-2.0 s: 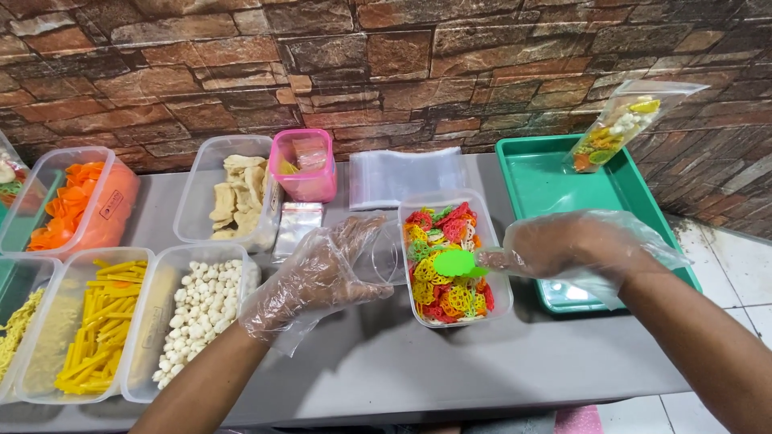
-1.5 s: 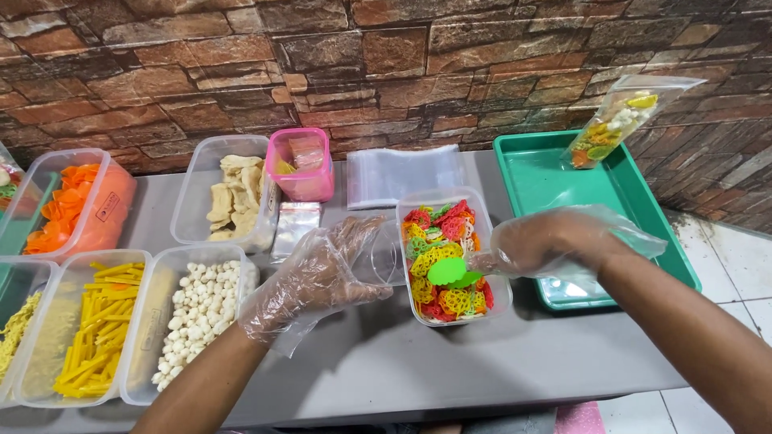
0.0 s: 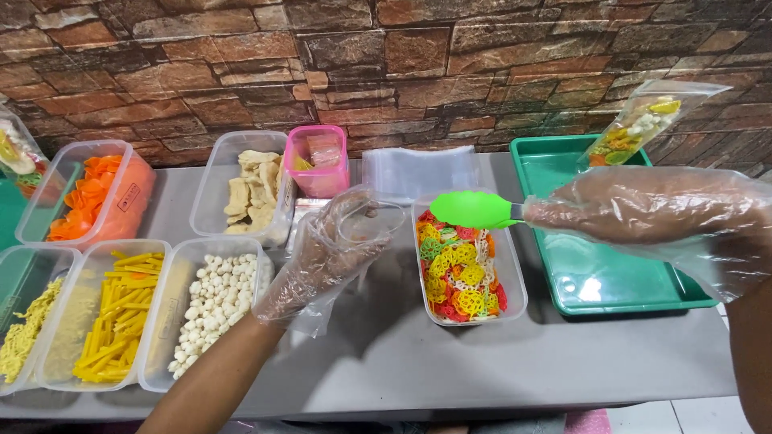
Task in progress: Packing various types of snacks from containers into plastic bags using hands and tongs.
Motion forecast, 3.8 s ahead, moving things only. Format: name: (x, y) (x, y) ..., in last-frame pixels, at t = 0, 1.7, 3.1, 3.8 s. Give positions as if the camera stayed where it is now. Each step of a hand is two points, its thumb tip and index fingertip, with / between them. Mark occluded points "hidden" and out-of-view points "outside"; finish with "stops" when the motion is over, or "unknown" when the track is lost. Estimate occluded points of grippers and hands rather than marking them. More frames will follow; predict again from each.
green-tipped metal tongs: (507, 212) (473, 236) (496, 251) (478, 265)
clear plastic snack bag: (367, 229) (374, 234) (357, 229) (379, 243)
left hand: (387, 243)/(368, 191) (374, 227)/(353, 209) (376, 249)/(362, 183) (396, 283)/(386, 197)
right hand: (520, 208)/(569, 242) (487, 233)/(513, 264) (504, 239)/(564, 278) (486, 258)/(531, 278)

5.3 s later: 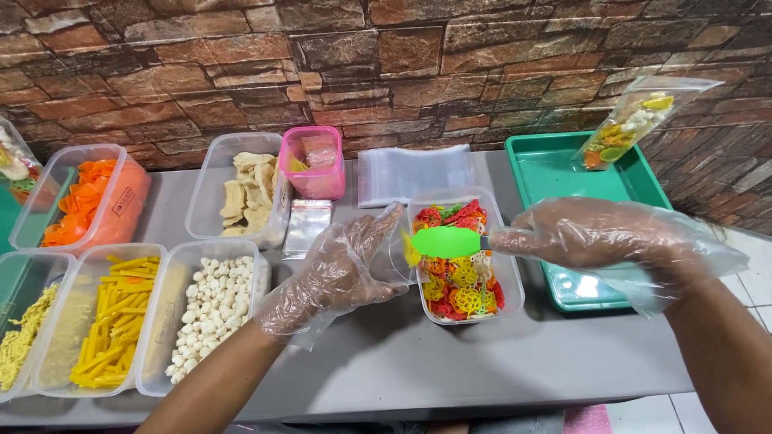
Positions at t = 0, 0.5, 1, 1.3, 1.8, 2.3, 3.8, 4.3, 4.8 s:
green-tipped metal tongs: (478, 242) (496, 240) (490, 248) (484, 254) (460, 260) (459, 275) (476, 235) (479, 234) (483, 275)
clear plastic snack bag: (387, 253) (358, 236) (361, 238) (358, 231) (367, 235) (376, 242) (388, 253) (388, 250) (384, 246)
left hand: (403, 287)/(395, 208) (385, 252)/(362, 183) (377, 241)/(360, 186) (377, 238)/(356, 183) (397, 266)/(387, 211) (398, 275)/(389, 196) (405, 289)/(399, 210) (403, 281)/(394, 205) (401, 280)/(390, 203)
right hand: (497, 241)/(538, 260) (504, 232)/(578, 240) (497, 241)/(568, 272) (487, 248)/(564, 269) (463, 260)/(511, 274) (453, 271)/(496, 282) (484, 233)/(543, 251) (509, 237)/(553, 267) (485, 276)/(557, 268)

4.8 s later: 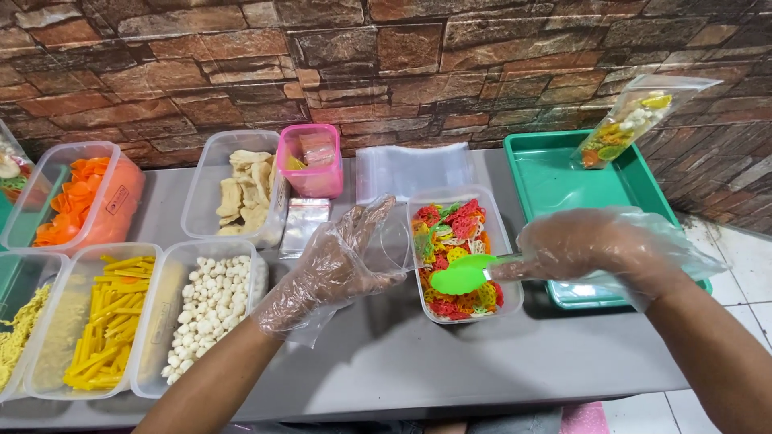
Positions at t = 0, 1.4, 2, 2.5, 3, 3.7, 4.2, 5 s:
green-tipped metal tongs: (482, 272) (470, 272) (475, 276) (505, 260) (473, 242) (492, 229) (483, 249) (471, 267)
clear plastic snack bag: (384, 244) (387, 246) (387, 247) (387, 248) (387, 252) (362, 232) (357, 236) (364, 235)
left hand: (401, 277)/(389, 200) (403, 280)/(394, 199) (407, 280)/(397, 198) (402, 283)/(395, 203) (403, 285)/(397, 213) (377, 243)/(357, 176) (373, 240)/(351, 179) (385, 257)/(364, 183)
right hand: (485, 274)/(557, 266) (479, 267)/(524, 281) (481, 273)/(524, 286) (516, 256)/(578, 267) (488, 238)/(553, 261) (507, 227)/(557, 255) (489, 241)/(559, 264) (482, 265)/(521, 272)

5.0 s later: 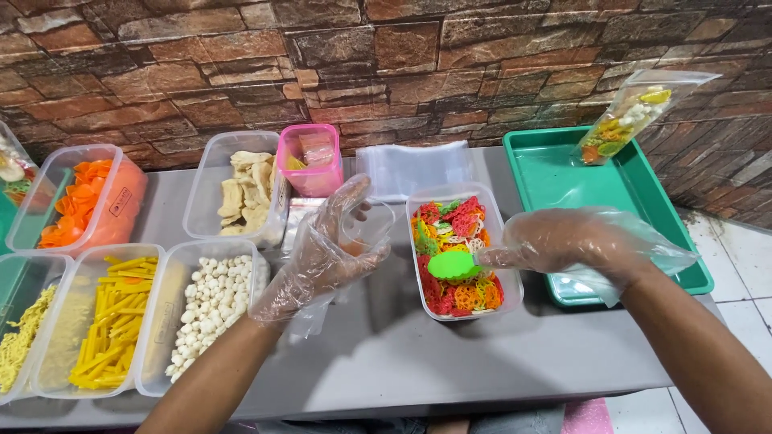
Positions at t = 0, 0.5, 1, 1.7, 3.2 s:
green-tipped metal tongs: (472, 263) (510, 244) (468, 243) (535, 187) (588, 249)
clear plastic snack bag: (364, 231) (377, 238) (393, 251) (360, 222) (377, 209)
left hand: (385, 254)/(364, 180) (396, 264)/(376, 189) (409, 280)/(408, 214) (376, 239)/(344, 165) (353, 244)/(348, 237)
right hand: (482, 261)/(521, 268) (538, 246)/(586, 261) (485, 237)/(552, 238) (546, 181)/(585, 249) (497, 280)/(514, 243)

